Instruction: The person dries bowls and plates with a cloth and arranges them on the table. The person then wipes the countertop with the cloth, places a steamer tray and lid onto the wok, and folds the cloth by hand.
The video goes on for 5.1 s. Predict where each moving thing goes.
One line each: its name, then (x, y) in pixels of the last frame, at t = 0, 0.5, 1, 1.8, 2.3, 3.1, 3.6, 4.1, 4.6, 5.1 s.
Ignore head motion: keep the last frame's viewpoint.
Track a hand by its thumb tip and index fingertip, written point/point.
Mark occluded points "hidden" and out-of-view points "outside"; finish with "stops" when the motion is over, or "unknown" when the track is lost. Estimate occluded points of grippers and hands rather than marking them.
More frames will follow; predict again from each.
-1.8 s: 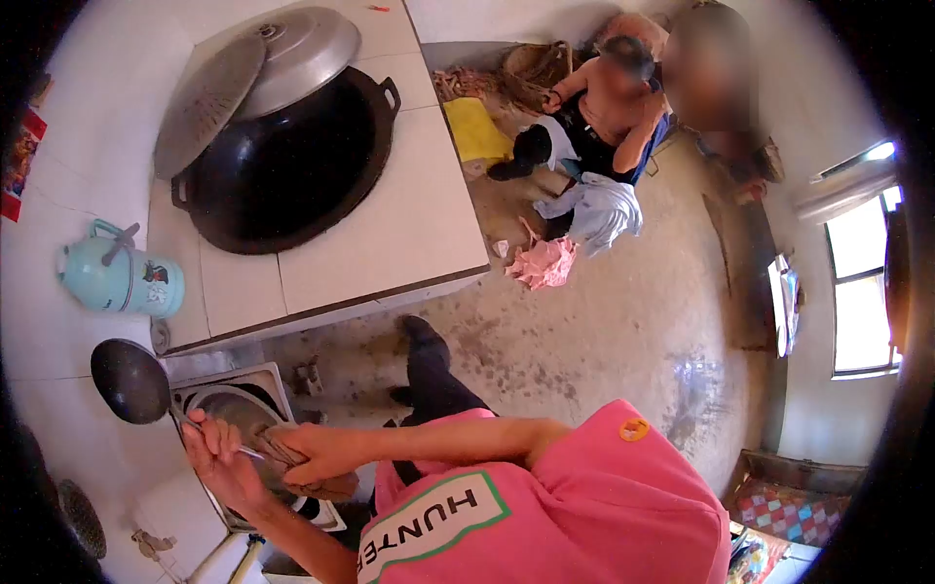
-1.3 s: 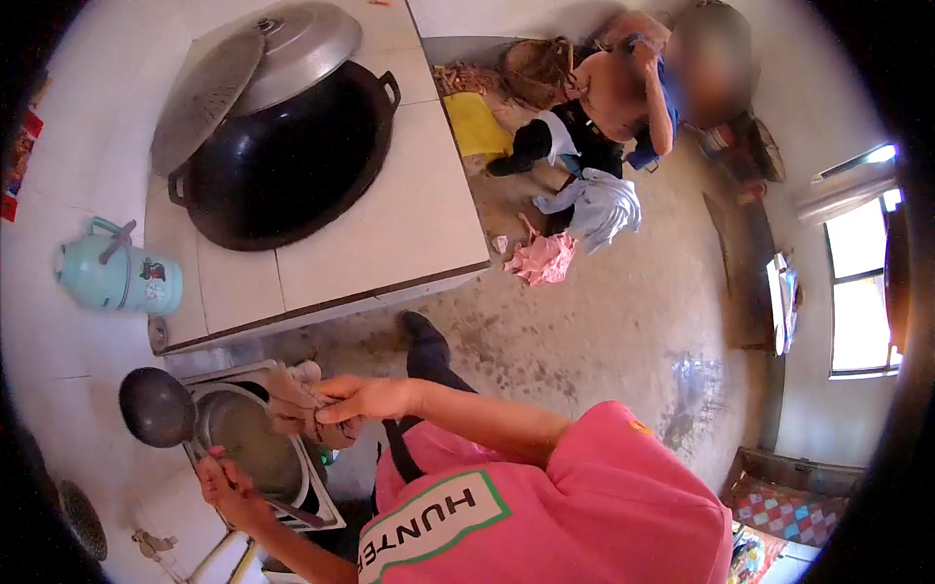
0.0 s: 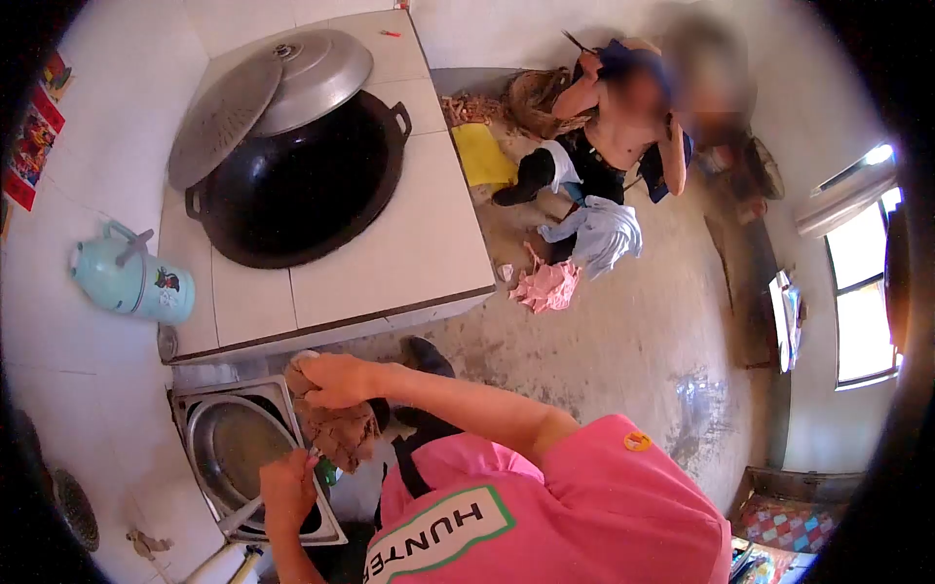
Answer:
metal ladle: (313, 454) (318, 451) (325, 446) (327, 427) (311, 384) (306, 393) (317, 371) (238, 370) (227, 324) (226, 299)
brown cloth: (336, 420) (347, 432) (364, 441) (325, 402) (314, 327) (291, 340) (350, 397) (420, 354) (423, 283) (421, 273)
left hand: (312, 460)/(305, 466) (319, 467)/(311, 469) (334, 464)/(327, 457) (324, 437)/(319, 442) (311, 403)/(321, 407) (322, 407)/(324, 415) (333, 425)/(333, 433) (251, 387)/(256, 385) (232, 321)/(245, 311) (223, 300)/(242, 284)
right hand: (310, 398)/(303, 368) (345, 427)/(330, 408) (349, 430)/(348, 424) (340, 406)/(336, 398) (319, 324)/(310, 313) (293, 357)/(275, 334) (343, 394)/(345, 380) (416, 339)/(412, 326) (419, 264)/(417, 251) (418, 250)/(417, 239)

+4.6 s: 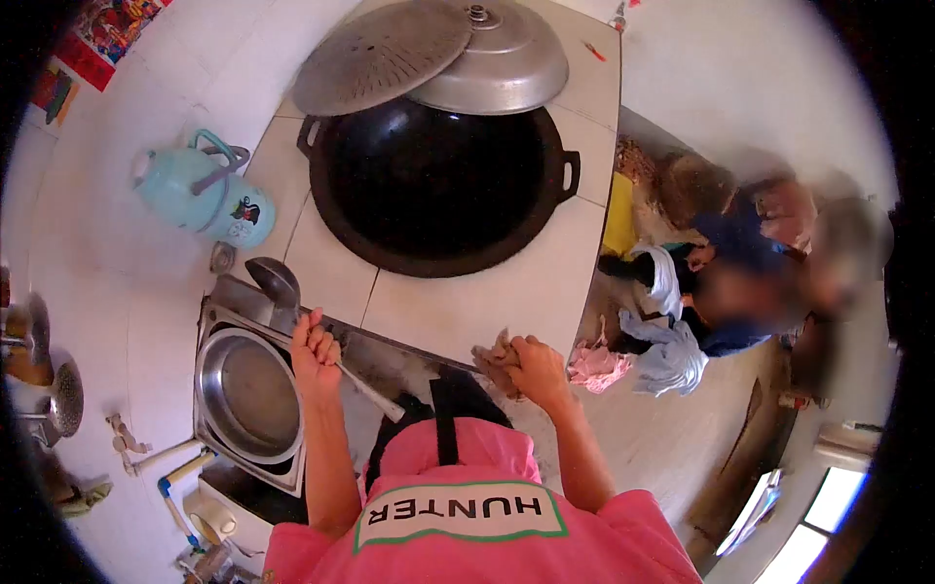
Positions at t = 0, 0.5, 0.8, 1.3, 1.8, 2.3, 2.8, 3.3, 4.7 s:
metal ladle: (292, 304) (299, 291) (301, 280) (291, 279) (292, 278) (306, 277) (302, 261) (326, 267) (326, 267)
brown cloth: (500, 364) (504, 355) (519, 328) (520, 310) stops
perforated metal steamer tray: (383, 57) (383, 57) (383, 57) (383, 57) (383, 57) (383, 57) (383, 57) (382, 57) (359, 23)
domed aluminium wok lid: (500, 60) (500, 60) (500, 60) (500, 60) (500, 60) (500, 60) (500, 60) (500, 60) (431, 168)
left hand: (300, 317)/(317, 314) (298, 303)/(326, 303) (314, 279)/(338, 277) (318, 270)/(337, 268) (330, 283)/(336, 283) (339, 281)/(339, 291) (345, 249)/(343, 268) (341, 101)/(347, 102) (299, 45)/(300, 40)
right hand: (509, 365)/(514, 351) (515, 353)/(521, 340) (521, 334)/(533, 320) (401, 343)/(398, 310) (390, 311)/(380, 327) (412, 311)/(416, 304) (427, 309)/(429, 300) (476, 36)/(480, 36) (438, 88)/(440, 69)

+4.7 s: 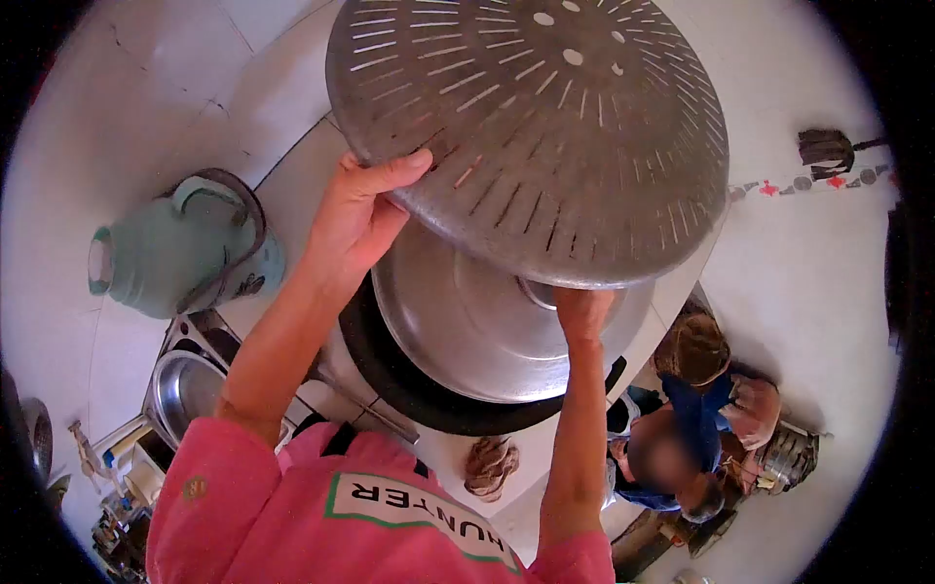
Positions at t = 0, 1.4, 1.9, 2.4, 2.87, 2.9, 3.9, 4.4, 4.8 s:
brown cloth: (491, 466) (491, 466) (491, 466) (504, 463) (496, 467) (496, 467) (496, 467) outside outside
perforated metal steamer tray: (533, 124) (604, 168) (606, 176) (608, 195) (646, 255) stops
domed aluminium wok lid: (489, 314) (531, 305) stops
left hand: (426, 153)/(430, 119) (556, 186)/(549, 162) (556, 188)/(551, 174) (521, 198)/(522, 195) (543, 342)/(551, 321) (543, 367)/(551, 349) (492, 470)/(506, 464) outside outside
right hand: (561, 266)/(578, 242) (543, 354)/(567, 334) (523, 422)/(530, 412) (498, 491)/(505, 483) (438, 541)/(441, 537) (433, 542)/(435, 538) (420, 578)/(421, 575) outside outside

